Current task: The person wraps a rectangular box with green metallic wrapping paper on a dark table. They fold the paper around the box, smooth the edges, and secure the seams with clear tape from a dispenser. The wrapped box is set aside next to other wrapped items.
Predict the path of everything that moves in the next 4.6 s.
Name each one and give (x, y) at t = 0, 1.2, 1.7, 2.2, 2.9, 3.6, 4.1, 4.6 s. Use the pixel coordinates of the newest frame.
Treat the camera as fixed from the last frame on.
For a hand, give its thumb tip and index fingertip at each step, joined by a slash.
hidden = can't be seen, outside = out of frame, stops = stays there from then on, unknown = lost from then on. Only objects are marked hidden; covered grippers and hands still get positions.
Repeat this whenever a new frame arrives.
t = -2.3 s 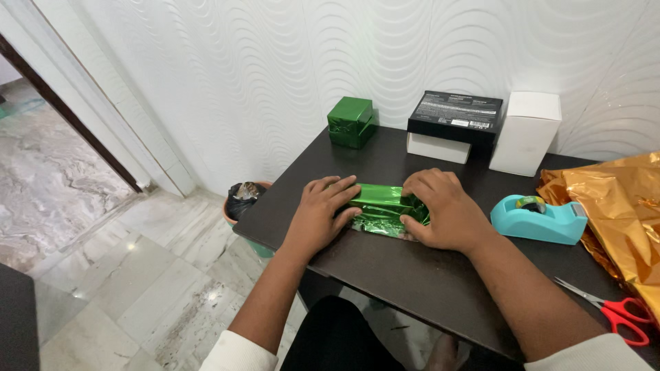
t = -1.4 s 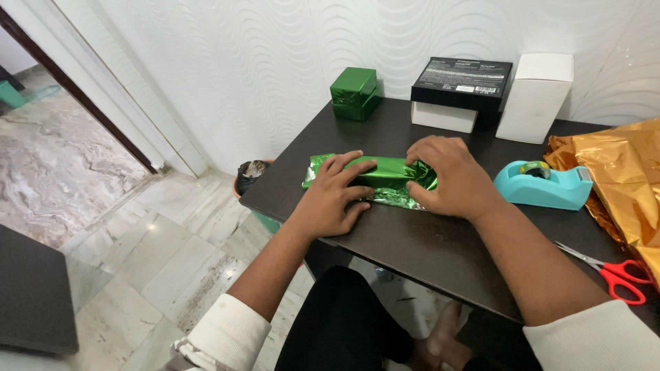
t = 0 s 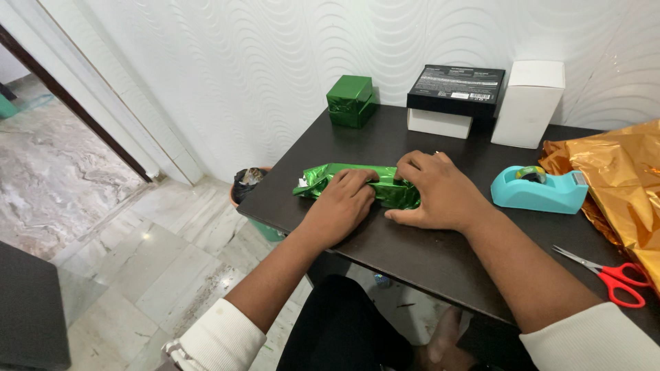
long box wrapped in green foil: (367, 181) (376, 180) (384, 186) (391, 181) (392, 188) (373, 166) (395, 152) (423, 141)
left hand: (371, 201)/(370, 194) (350, 202)/(350, 196) (349, 189)/(345, 185) (363, 204)/(358, 190) (359, 197)/(354, 196) (357, 181)/(356, 190) (387, 180)/(385, 184) (424, 106)/(420, 118)
right hand: (393, 214)/(398, 179) (409, 197)/(412, 173) (419, 192)/(419, 173) (420, 184)/(421, 168) (421, 177)/(421, 161) (390, 172)/(399, 172) (399, 175)/(428, 138) (437, 157)/(470, 123)

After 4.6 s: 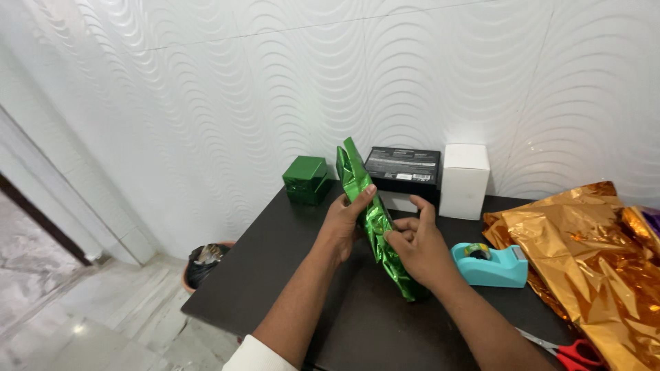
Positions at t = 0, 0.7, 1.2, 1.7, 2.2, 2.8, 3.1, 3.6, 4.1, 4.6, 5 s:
long box wrapped in green foil: (375, 220) (379, 212) (374, 214) (364, 211) (349, 212) (342, 212) (344, 212) (339, 211) (344, 214) (338, 211) (337, 215)
left hand: (371, 189)/(370, 196) (375, 191)/(382, 194) (372, 191)/(377, 195) (355, 185)/(364, 195) (336, 186)/(337, 189) (314, 188)/(321, 195) (316, 190)/(324, 199) (311, 191)/(319, 198) (320, 192)/(327, 202) (310, 191)/(318, 200) (311, 191)/(317, 197)
right hand: (389, 234)/(415, 200) (387, 237)/(410, 215) (384, 247)/(406, 225) (384, 254)/(403, 224) (395, 239)/(409, 213) (409, 238)/(412, 228) (397, 238)/(407, 225) (394, 241)/(394, 246) (383, 242)/(390, 235) (387, 246)/(391, 249) (378, 250)/(386, 240)

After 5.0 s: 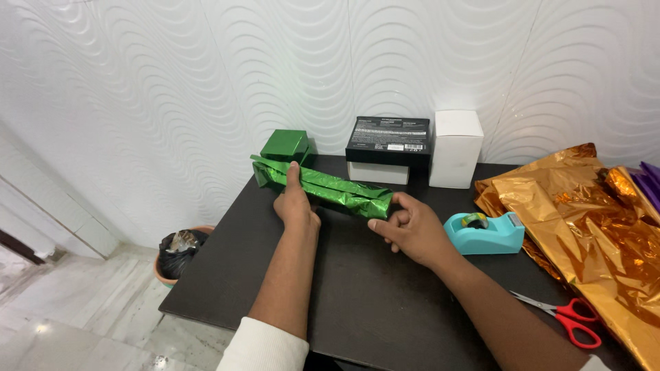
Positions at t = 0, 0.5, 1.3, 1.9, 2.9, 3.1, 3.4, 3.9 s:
long box wrapped in green foil: (324, 187) (321, 184) (353, 191) (357, 180) (360, 175) (361, 171) (393, 141) (458, 148)
left hand: (294, 162)/(300, 169) (294, 158)/(299, 163) (339, 167)/(342, 174) (339, 164)/(348, 174) (335, 158)/(341, 168) (331, 158)/(338, 167) (367, 155)/(376, 153) (441, 158)/(456, 184)
right hand: (370, 222)/(378, 211) (393, 205)/(400, 214) (367, 229)/(368, 203) (385, 216)/(385, 197) (497, 199)/(497, 194) (498, 196)/(495, 209) (492, 192)/(484, 213) (494, 224)/(495, 221)

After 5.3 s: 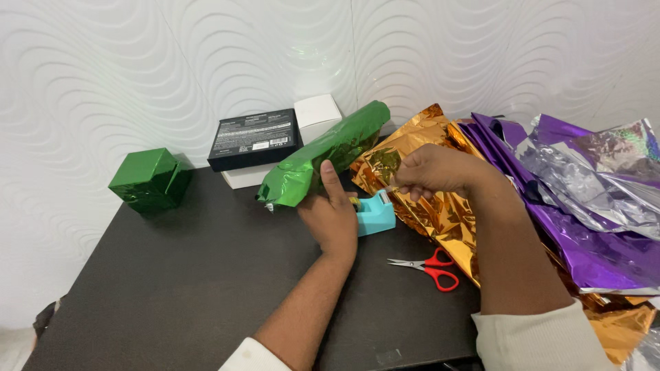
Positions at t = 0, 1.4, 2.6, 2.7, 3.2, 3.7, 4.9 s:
long box wrapped in green foil: (325, 155) (324, 154) (315, 134) (309, 134) (345, 125) (377, 136) (350, 124)
turquoise tape dispenser: (364, 216) (366, 217) (353, 225) stops
gold foil wrapping sheet: (433, 191) (433, 191) (422, 199) (421, 193) (427, 185) (425, 199) (432, 191)
strip of clear tape: (390, 190) (391, 195) hidden hidden hidden hidden (342, 136)
left hand: (328, 165)/(333, 176) (325, 165)/(328, 175) (311, 154)/(326, 156) (305, 152)/(327, 161) (325, 151)/(347, 171) (351, 159)/(363, 184) (332, 153)/(335, 150)
right hand: (394, 182)/(404, 192) (394, 197)/(409, 204) (397, 151)/(402, 158) (393, 162)/(395, 168) (391, 171)/(397, 175) (392, 173)/(381, 179) (356, 141)/(354, 147)

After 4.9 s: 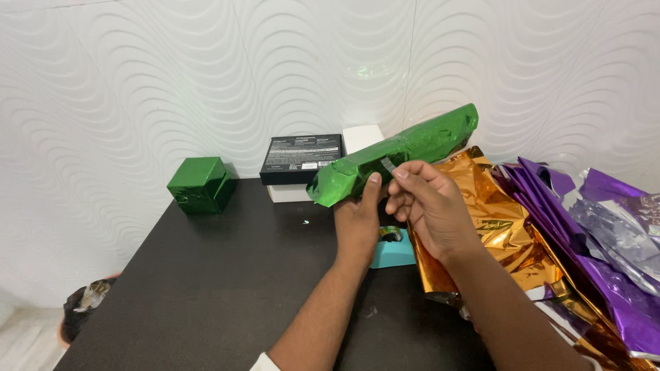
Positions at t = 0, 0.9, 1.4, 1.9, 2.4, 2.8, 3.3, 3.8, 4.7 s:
left hand: (375, 179)/(377, 176) (382, 183)/(382, 182) (382, 182)/(383, 182) (381, 183)/(383, 183) (380, 187)/(386, 191) (381, 185)/(384, 186) stops
right hand: (403, 171)/(399, 177) (398, 176)/(394, 178) (394, 178)/(388, 184) (392, 182)/(389, 188) (391, 181)/(389, 188) (393, 182)/(389, 185) (392, 181)/(389, 184) (390, 184)/(393, 183) (381, 190)/(388, 193)

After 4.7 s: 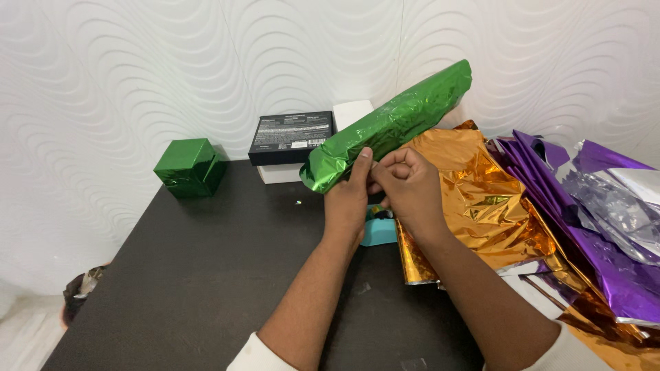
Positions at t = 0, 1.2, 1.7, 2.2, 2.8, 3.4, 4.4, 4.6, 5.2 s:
long box wrapped in green foil: (388, 125) (292, 187) (283, 232) (242, 215) (234, 224) stops
turquoise tape dispenser: (379, 229) (379, 229) (379, 229) (376, 227) (377, 216) (338, 208) (346, 213) (348, 209) (357, 213)
gold foil wrapping sheet: (470, 201) (478, 177) (475, 186) stops
left hand: (366, 152)/(372, 158) (254, 180)/(268, 208) (253, 221)/(224, 222) (242, 228)/(222, 197) (371, 243)/(365, 206) (355, 232)/(350, 196) (357, 223)/(355, 185) (358, 224)/(356, 185) (359, 226)/(357, 190)
right hand: (372, 165)/(379, 168) (443, 180)/(445, 153) (376, 169)/(378, 159) (373, 224)/(373, 171) (409, 239)/(397, 169) (368, 189)/(367, 184) (376, 189)/(373, 194) (368, 195)/(375, 193) (371, 188)/(384, 192)

